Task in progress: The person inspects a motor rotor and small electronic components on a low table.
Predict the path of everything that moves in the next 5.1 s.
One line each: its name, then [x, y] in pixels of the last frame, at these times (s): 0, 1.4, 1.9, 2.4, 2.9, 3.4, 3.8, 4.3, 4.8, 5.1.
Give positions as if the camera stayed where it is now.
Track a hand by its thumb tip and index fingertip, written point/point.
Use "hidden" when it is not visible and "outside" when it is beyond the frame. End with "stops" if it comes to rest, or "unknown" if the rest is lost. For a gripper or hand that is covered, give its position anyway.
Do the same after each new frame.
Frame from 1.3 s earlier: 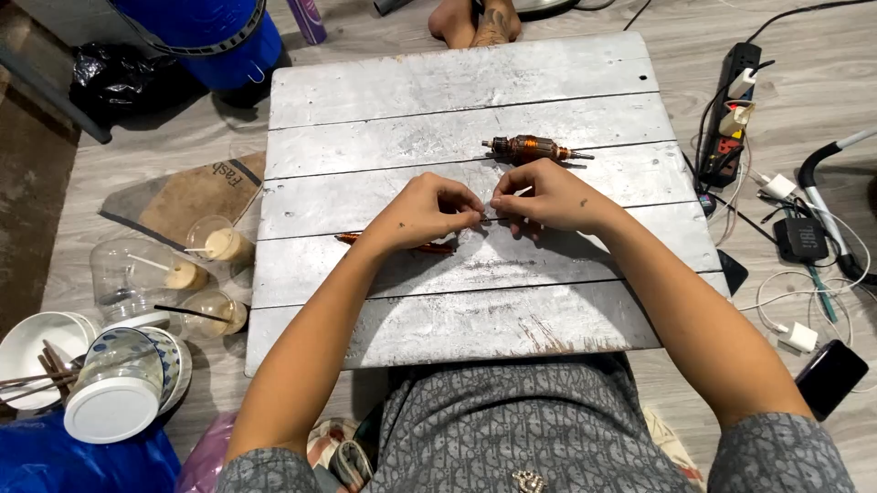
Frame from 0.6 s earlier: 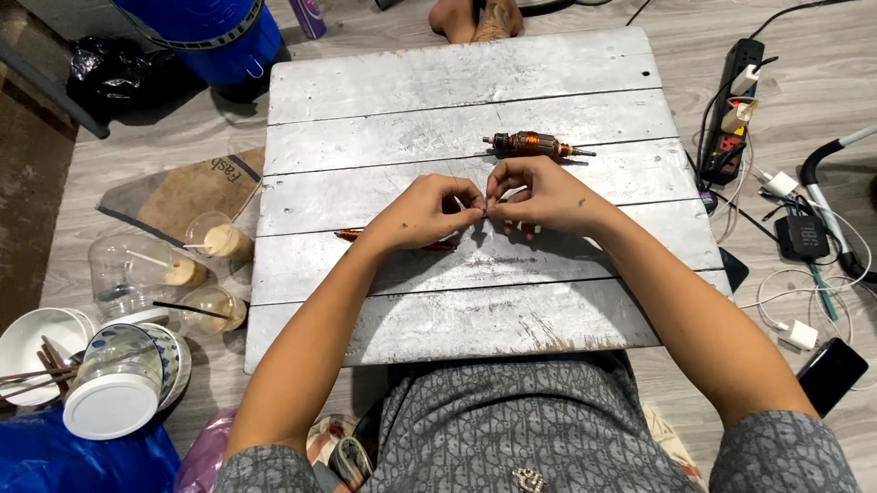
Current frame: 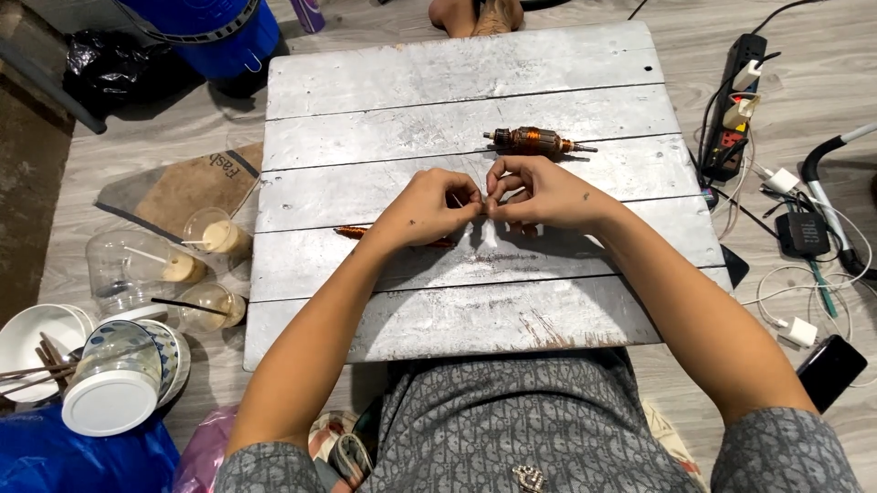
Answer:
right hand: [492, 217]/[494, 198] [491, 197]/[505, 213] [494, 190]/[506, 201] [499, 190]/[500, 200] [501, 190]/[491, 189] [505, 200]/[492, 205] [506, 209]/[497, 201] [500, 201]/[504, 202] [497, 203]/[487, 190] [504, 212]/[492, 199]

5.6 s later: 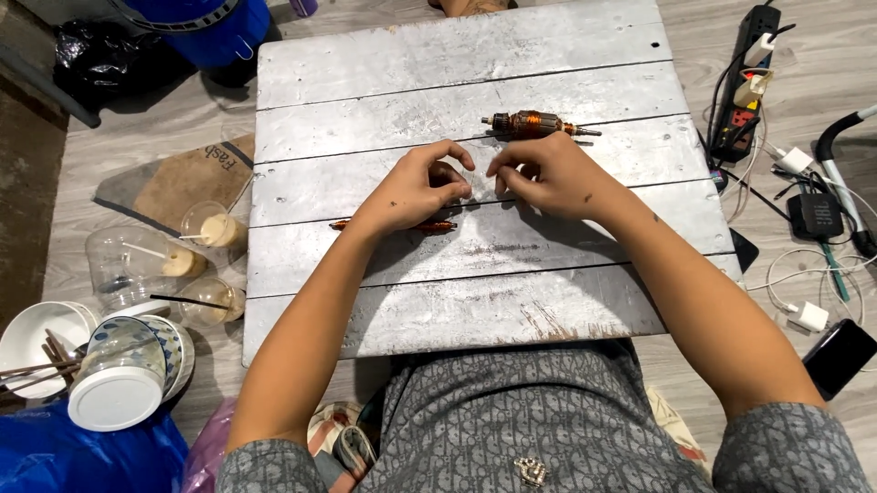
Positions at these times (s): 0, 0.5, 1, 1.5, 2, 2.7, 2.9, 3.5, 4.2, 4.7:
thin copper wire strand: [484, 184] [484, 180] [485, 176] [522, 154] [548, 142] [553, 144] [556, 145] [609, 118] [636, 130] [616, 114]
left hand: [468, 190]/[469, 173] [470, 191]/[477, 168] [471, 196]/[479, 172] [470, 195]/[480, 175] [468, 198]/[477, 181] [468, 201]/[470, 196] [469, 200]/[471, 197] [444, 201]/[443, 188] [445, 213]/[446, 203] [424, 222]/[448, 195]
right hand: [502, 175]/[492, 173] [504, 171]/[511, 156] [513, 139]/[509, 162] [610, 64]/[619, 92] [686, 37]/[675, 60] [739, 22]/[704, 49] [744, 14]/[714, 56] [710, 26]/[720, 73] [707, 18]/[707, 65] [629, 84]/[633, 88]

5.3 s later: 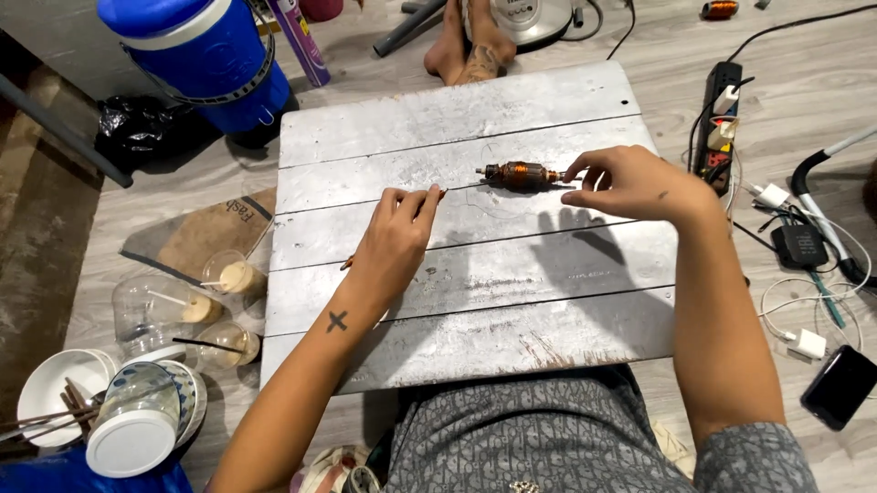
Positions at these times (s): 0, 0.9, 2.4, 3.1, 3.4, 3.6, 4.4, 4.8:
slim rod wound with copper wire: [393, 230] [397, 194] [397, 225] [396, 222] [406, 209] [407, 207] [402, 204] [396, 198]
left hand: [410, 224]/[433, 185] [424, 187]/[439, 149] [432, 212]/[424, 200] [430, 216]/[427, 200] [427, 186]/[437, 182] [430, 181]/[443, 175] [417, 168]/[426, 166] [404, 159]/[412, 157]
right hand: [563, 202]/[570, 181] [450, 184]/[450, 198] [454, 216]/[454, 211] [442, 221]/[449, 210] [445, 213]/[454, 203] [454, 192]/[458, 184] [450, 218]/[460, 202] [478, 198]/[467, 187]

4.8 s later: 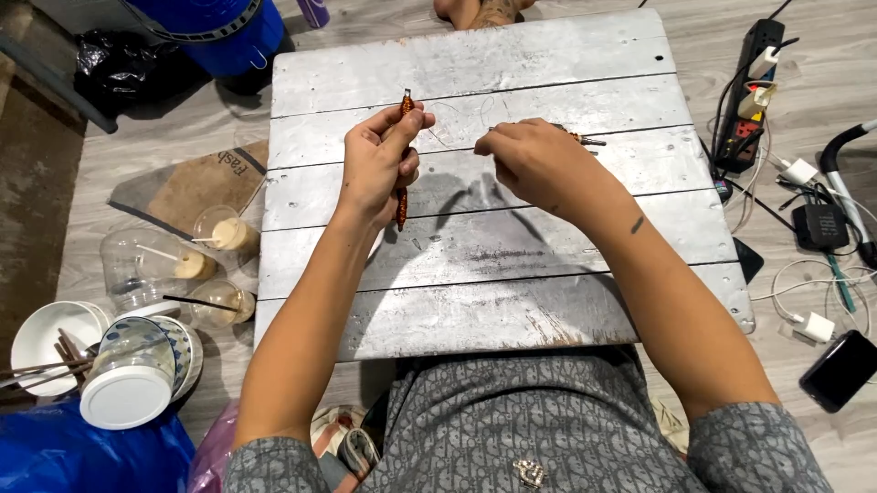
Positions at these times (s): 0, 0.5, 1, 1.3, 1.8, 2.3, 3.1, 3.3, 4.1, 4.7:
slim rod wound with copper wire: [404, 160] [403, 160] [368, 145] [359, 143] [348, 143] [348, 148] [347, 145] [339, 147] [332, 147] [330, 142]
thin copper wire strand: [454, 145] [459, 145] [441, 133] [438, 126] hidden hidden hidden hidden hidden hidden
left hand: [415, 115]/[424, 114] [417, 114]/[426, 116] [371, 95]/[381, 95] [362, 92]/[371, 93] [345, 89]/[357, 98] [344, 91]/[354, 94] [343, 90]/[352, 96] [333, 90]/[342, 92] [326, 88]/[331, 95] [316, 82]/[327, 92]
right hand: [494, 163]/[483, 151] [512, 129]/[487, 143] [519, 210]/[496, 172] [512, 161]/[501, 156] [520, 132]/[517, 130] [540, 115]/[528, 132] [556, 144]/[552, 165] [551, 161]/[552, 183] [594, 40]/[593, 102] [542, 64]/[548, 83]

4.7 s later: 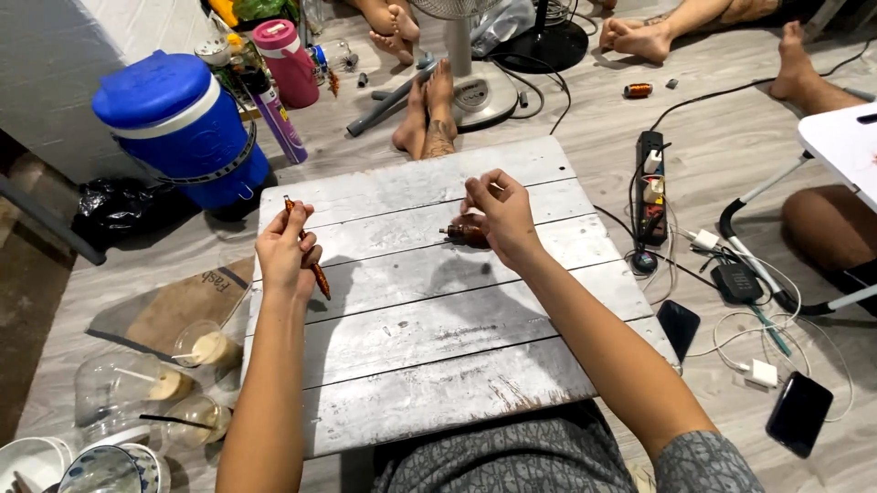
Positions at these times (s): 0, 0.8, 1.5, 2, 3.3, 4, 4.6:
slim rod wound with copper wire: [308, 249] [313, 249] [309, 249] [306, 247] [304, 248] [263, 251] [192, 219]
left hand: [297, 204]/[306, 210] [304, 203]/[313, 209] [298, 202]/[307, 207] [295, 203]/[306, 208] [296, 202]/[306, 207] [256, 203]/[271, 209] [186, 202]/[201, 208]
right hand: [471, 180]/[479, 192] [497, 175]/[487, 177] [481, 183]/[468, 164] [496, 188]/[503, 215] [500, 188]/[484, 210] [557, 150]/[554, 177] [523, 163]/[507, 190]

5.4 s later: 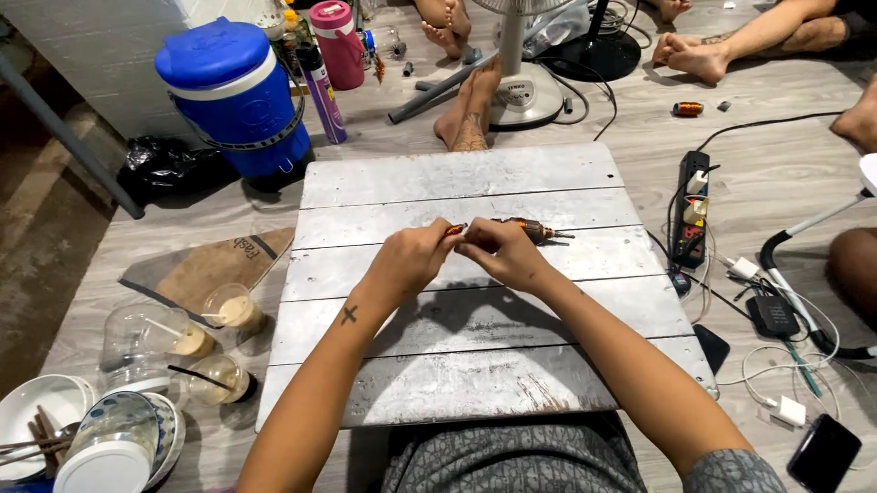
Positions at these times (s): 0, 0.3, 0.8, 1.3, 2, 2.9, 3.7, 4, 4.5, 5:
slim rod wound with copper wire: [425, 240] [412, 231] [413, 266] [417, 249] [416, 247] [422, 260] [422, 240] [421, 246] [416, 251] [429, 281]
left hand: [456, 239]/[446, 237] [449, 227]/[441, 221] [447, 264]/[438, 257] [442, 245]/[429, 226] [436, 234]/[438, 238] [462, 257]/[453, 262] [445, 229]/[444, 233] [446, 239]/[445, 253] [447, 250]/[440, 254] [459, 287]/[456, 284]

